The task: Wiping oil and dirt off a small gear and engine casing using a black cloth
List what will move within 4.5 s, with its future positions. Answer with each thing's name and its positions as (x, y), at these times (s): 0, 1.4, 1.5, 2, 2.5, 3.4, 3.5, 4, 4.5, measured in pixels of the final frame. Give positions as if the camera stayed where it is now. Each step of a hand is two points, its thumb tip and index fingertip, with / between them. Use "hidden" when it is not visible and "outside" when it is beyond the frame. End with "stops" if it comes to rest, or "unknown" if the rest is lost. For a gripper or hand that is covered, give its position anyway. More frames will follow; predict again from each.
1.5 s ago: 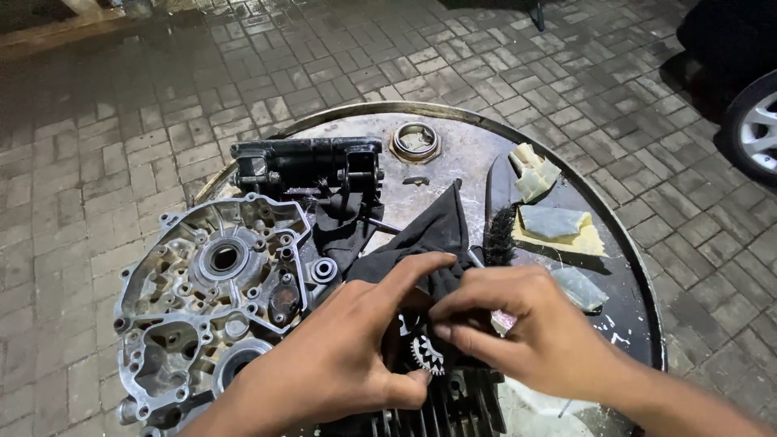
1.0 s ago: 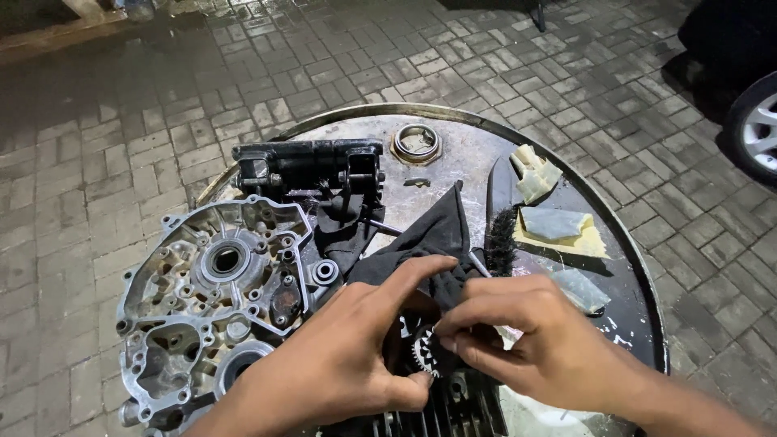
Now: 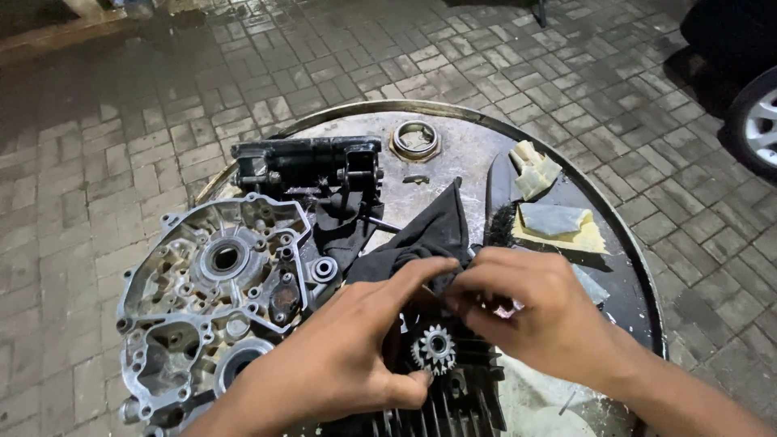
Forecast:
small folded piece of gray sandpaper: (435, 295) (467, 340) (463, 344) hidden hidden (467, 329) (461, 347) (459, 344) (457, 340)
left hand: (422, 381)/(457, 271) (432, 388)/(426, 320) (439, 384)/(430, 331) (452, 379)/(433, 329) (452, 381)/(440, 322) (448, 389)/(436, 332) (440, 389)/(433, 334) (443, 387)/(431, 334) (444, 384)/(442, 328)
right hand: (457, 305)/(451, 293) (481, 331)/(462, 335) (472, 337)/(468, 343) (471, 337)/(471, 346) (475, 354)/(475, 363) (470, 324)/(468, 329) (460, 341)/(460, 349) (463, 350)/(479, 345) (455, 341)/(483, 328)

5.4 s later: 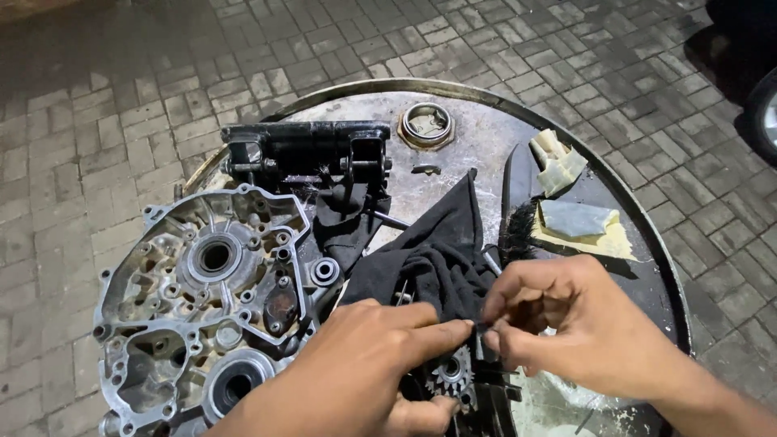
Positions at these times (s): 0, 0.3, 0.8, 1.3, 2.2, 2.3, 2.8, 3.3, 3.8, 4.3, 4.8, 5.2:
small folded piece of gray sandpaper: (484, 342) (479, 353) (471, 357) (471, 359) (471, 362) (472, 346) (472, 360) (471, 345) (476, 336) (481, 328) (470, 347) (470, 349)
left hand: (449, 411)/(469, 332) (465, 412)/(469, 330) (450, 406)/(458, 329) (453, 415)/(462, 336) (447, 408)/(463, 338) (446, 406)/(463, 342) (445, 409)/(463, 337) (447, 409)/(465, 339) (448, 407)/(464, 338) (471, 421)/(462, 339) (454, 408)/(459, 329) (440, 406)/(464, 337)
right hand: (480, 337)/(490, 333) (480, 351)/(491, 352) (484, 353)/(483, 367) (481, 350)/(495, 341) (477, 363)/(520, 342) (480, 346)/(527, 325) (484, 362)/(534, 339) (484, 349)/(539, 332) (477, 343)/(530, 337) (486, 325)/(544, 323) (477, 348)/(525, 338) (481, 352)/(531, 330)

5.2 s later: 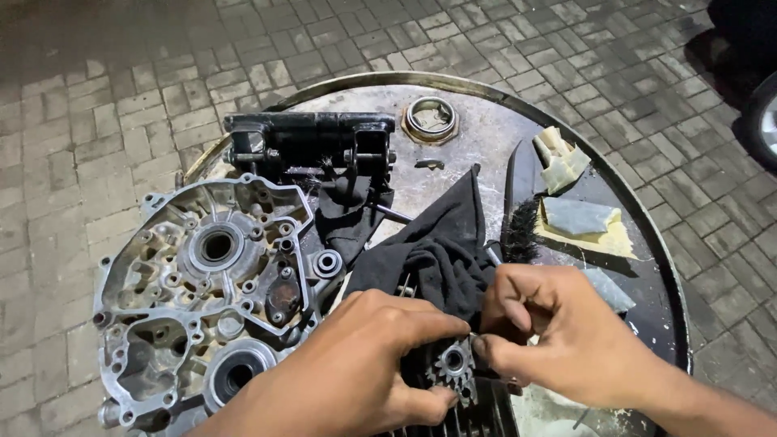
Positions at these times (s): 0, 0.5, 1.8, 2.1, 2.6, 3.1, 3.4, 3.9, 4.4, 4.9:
small folded piece of gray sandpaper: (474, 342) hidden (482, 331) (486, 351) (475, 361) (475, 350) (474, 344) (477, 336) stops
left hand: (444, 397)/(467, 330) (446, 400)/(469, 328) (476, 414)/(475, 331) (455, 393)/(471, 331) (451, 395)/(468, 341) (448, 395)/(465, 344) (449, 396)/(464, 346) (450, 397)/(466, 348) (446, 396)/(472, 342) (442, 395)/(475, 336)
right hand: (484, 345)/(535, 324) (486, 362)/(533, 351) (486, 333)/(530, 328) (491, 347)/(534, 335) (482, 362)/(526, 349) (483, 356)/(524, 337) (482, 350)/(534, 338) (485, 338)/(525, 326) (480, 340)/(538, 321) (489, 340)/(534, 323)

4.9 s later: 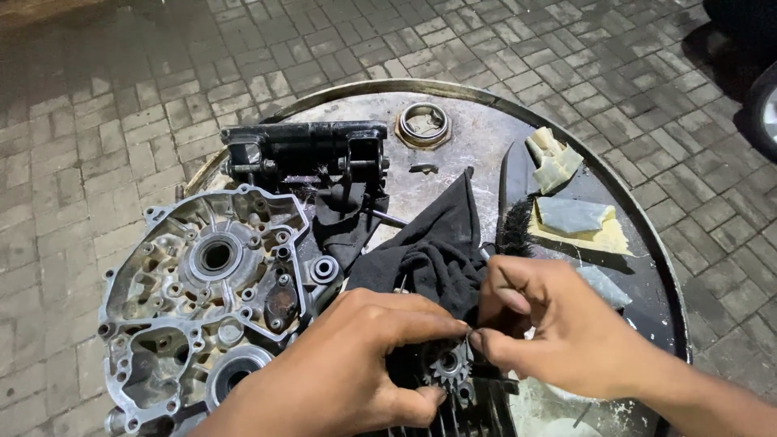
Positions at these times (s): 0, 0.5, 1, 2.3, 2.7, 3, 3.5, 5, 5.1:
small folded piece of gray sandpaper: (471, 335) (475, 304) (474, 351) (476, 352) (477, 350) (479, 358) (480, 356) hidden (484, 305)
left hand: (435, 393)/(467, 335) (427, 406)/(467, 337) (444, 395)/(453, 342) (433, 394)/(449, 345) (433, 396)/(448, 349) (432, 395)/(448, 350) (432, 395)/(448, 347) (434, 395)/(453, 349) (436, 395)/(455, 349)
right hand: (482, 339)/(525, 320) (473, 310)/(478, 299) (479, 350)/(479, 363) (484, 353)/(484, 363) (486, 351)/(490, 362) (489, 356)/(489, 368) (486, 355)/(489, 366) (487, 342)/(476, 354) (489, 301)/(486, 317)

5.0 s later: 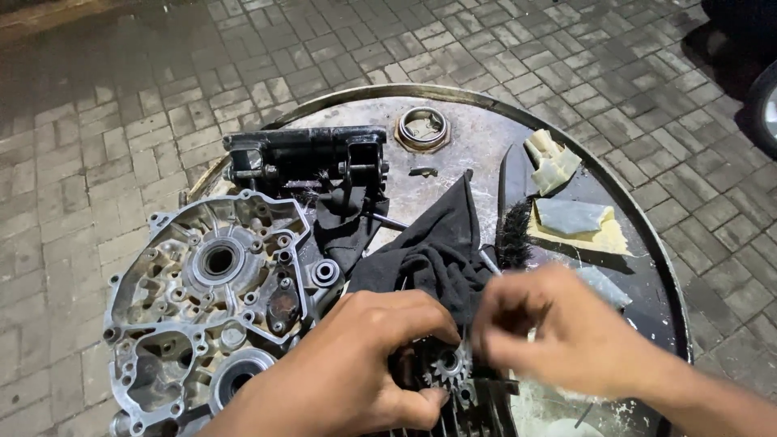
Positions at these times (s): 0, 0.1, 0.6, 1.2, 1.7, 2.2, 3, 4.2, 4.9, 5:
small folded piece of gray sandpaper: hidden (483, 306) (482, 353) (472, 349) (471, 372) (472, 366) (475, 361) hidden (479, 341) (477, 356)
left hand: (434, 395)/(452, 350) (436, 395)/(454, 349) (441, 399)/(458, 336) (451, 397)/(454, 335) (450, 398)/(456, 337) (449, 402)/(454, 339) (448, 404)/(467, 337) (443, 402)/(468, 338) (462, 416)/(464, 333) (456, 408)/(443, 334)
right hand: (486, 343)/(475, 355) (489, 302)/(486, 317) (485, 348)/(495, 355) (475, 347)/(482, 356) (477, 376)/(480, 389) (476, 365)/(482, 379) (487, 362)/(479, 368) (484, 357)/(478, 366) (479, 343)/(481, 343) (474, 353)/(479, 355)

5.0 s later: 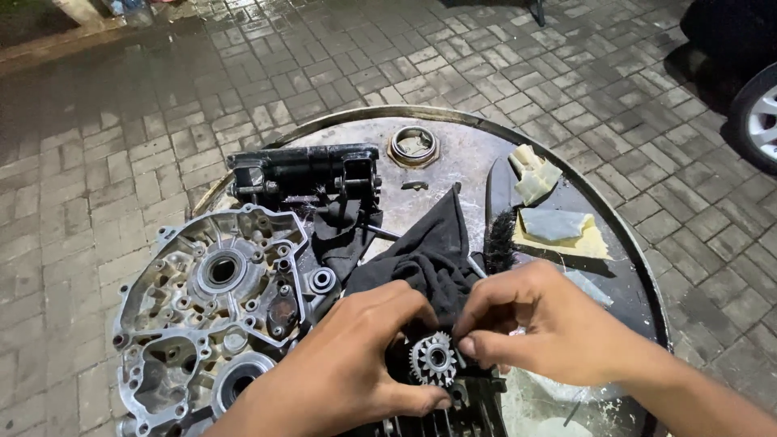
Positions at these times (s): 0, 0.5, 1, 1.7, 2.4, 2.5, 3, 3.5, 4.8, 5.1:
small folded piece of gray sandpaper: (460, 351) (454, 347) (463, 311) (475, 263) (462, 278) (463, 294) (459, 336) stops
left hand: (443, 400)/(430, 332) (437, 399)/(443, 340) (431, 397)/(443, 332) (444, 348)/(427, 316) (444, 409)/(416, 334) (439, 408)/(410, 344) (439, 401)/(409, 347) (433, 404)/(407, 354) stops
right hand: (457, 347)/(463, 350) (456, 348)/(454, 349) (469, 337)/(457, 336) (481, 265)/(483, 269) (463, 286)/(451, 281) (466, 301)/(460, 300) (461, 346)/(461, 338) (458, 346)/(466, 331) (462, 336)/(465, 341) (466, 342)/(473, 343)

